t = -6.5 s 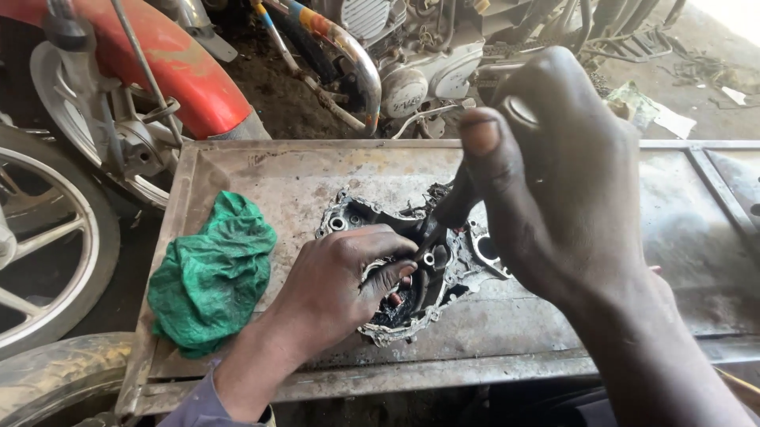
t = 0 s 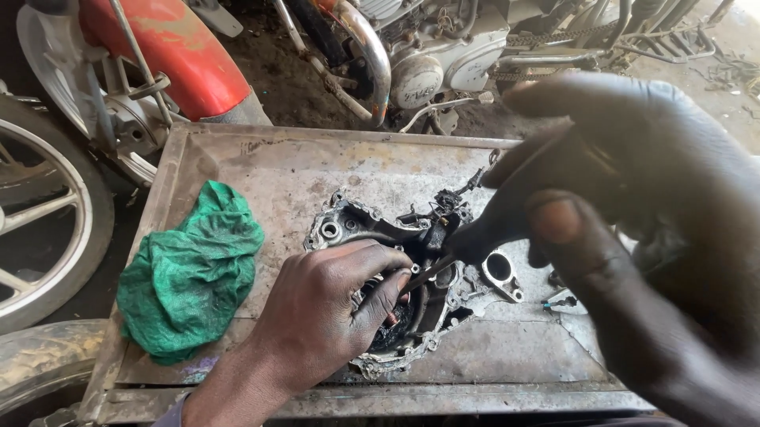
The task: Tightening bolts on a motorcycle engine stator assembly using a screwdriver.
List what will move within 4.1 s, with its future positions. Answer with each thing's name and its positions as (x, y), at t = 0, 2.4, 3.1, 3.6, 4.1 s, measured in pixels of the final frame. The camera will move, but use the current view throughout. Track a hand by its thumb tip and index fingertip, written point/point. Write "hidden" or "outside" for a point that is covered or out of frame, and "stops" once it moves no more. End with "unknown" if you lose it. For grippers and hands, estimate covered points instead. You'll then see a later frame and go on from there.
left hand: (403, 276)/(408, 271) (401, 275)/(407, 271) (398, 279)/(404, 274) (446, 411)/(396, 309) (416, 365)/(377, 358)

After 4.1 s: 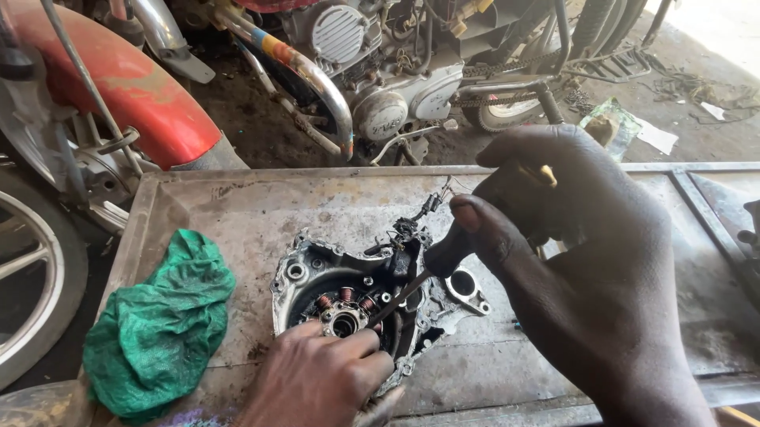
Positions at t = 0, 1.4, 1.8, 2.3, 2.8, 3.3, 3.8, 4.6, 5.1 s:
black-handled screwdriver: (449, 253) (432, 230) (396, 212) (403, 235) (422, 223) (406, 235) (413, 234) (415, 238) (422, 235)
metal engine cover with stator coils: (356, 314) (364, 282) (361, 281) stops
left hand: (399, 391)/(360, 387) (316, 288)/(288, 237) (331, 297)/(314, 270) (336, 304)/(288, 260) (331, 299)/(314, 276) (327, 300)/(307, 281) stops
right hand: (449, 208)/(479, 173) (444, 222)/(466, 157) (414, 159)/(394, 130) (443, 210)/(410, 129) (442, 186)/(458, 117) (429, 168)/(429, 109) (403, 181)/(430, 129) (402, 189)/(449, 155) (412, 186)/(466, 166)

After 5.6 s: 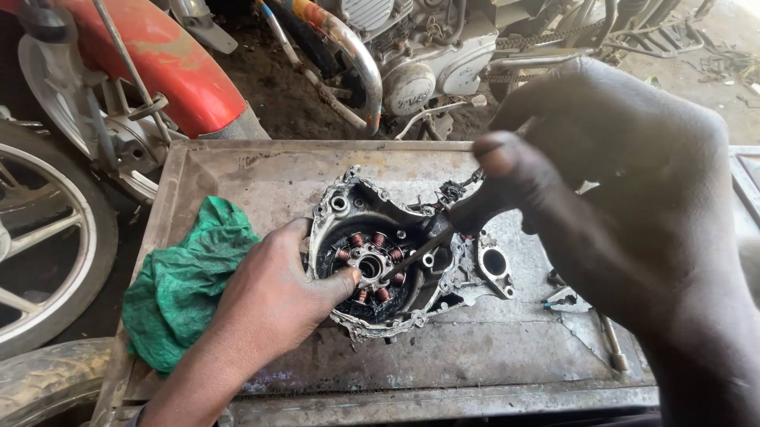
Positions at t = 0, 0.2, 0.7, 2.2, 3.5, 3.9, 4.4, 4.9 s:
black-handled screwdriver: (470, 211) (469, 206) (470, 196) (466, 202) (452, 192) (458, 193) (473, 196) (482, 187)
left hand: (355, 273)/(337, 258) (355, 272)/(335, 259) (355, 273)/(336, 258) (355, 273)/(334, 262) (357, 278)/(332, 270) (360, 274)/(335, 269) (362, 274)/(340, 276) (366, 279)/(343, 277)
right hand: (450, 136)/(512, 134) (460, 141)/(522, 143) (543, 124)/(488, 79) (491, 132)/(517, 96) (472, 142)/(534, 173) (515, 147)/(516, 105) (484, 165)/(512, 92) (483, 121)/(535, 86)

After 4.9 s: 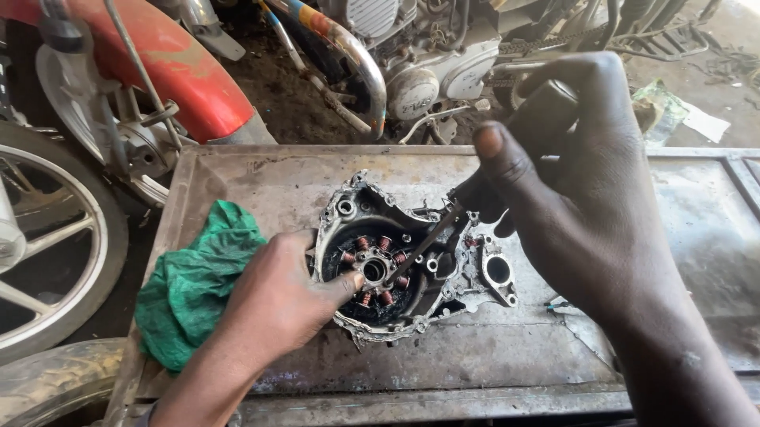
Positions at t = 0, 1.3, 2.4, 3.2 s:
black-handled screwdriver: (475, 193) (474, 178) (435, 211) (429, 207)
left hand: (365, 283)/(343, 282) (358, 279)/(333, 273) (359, 281)/(327, 279) (355, 280)/(328, 289)
right hand: (473, 130)/(524, 97) (460, 159)/(456, 174) (427, 187)/(471, 143) (445, 186)/(453, 122)

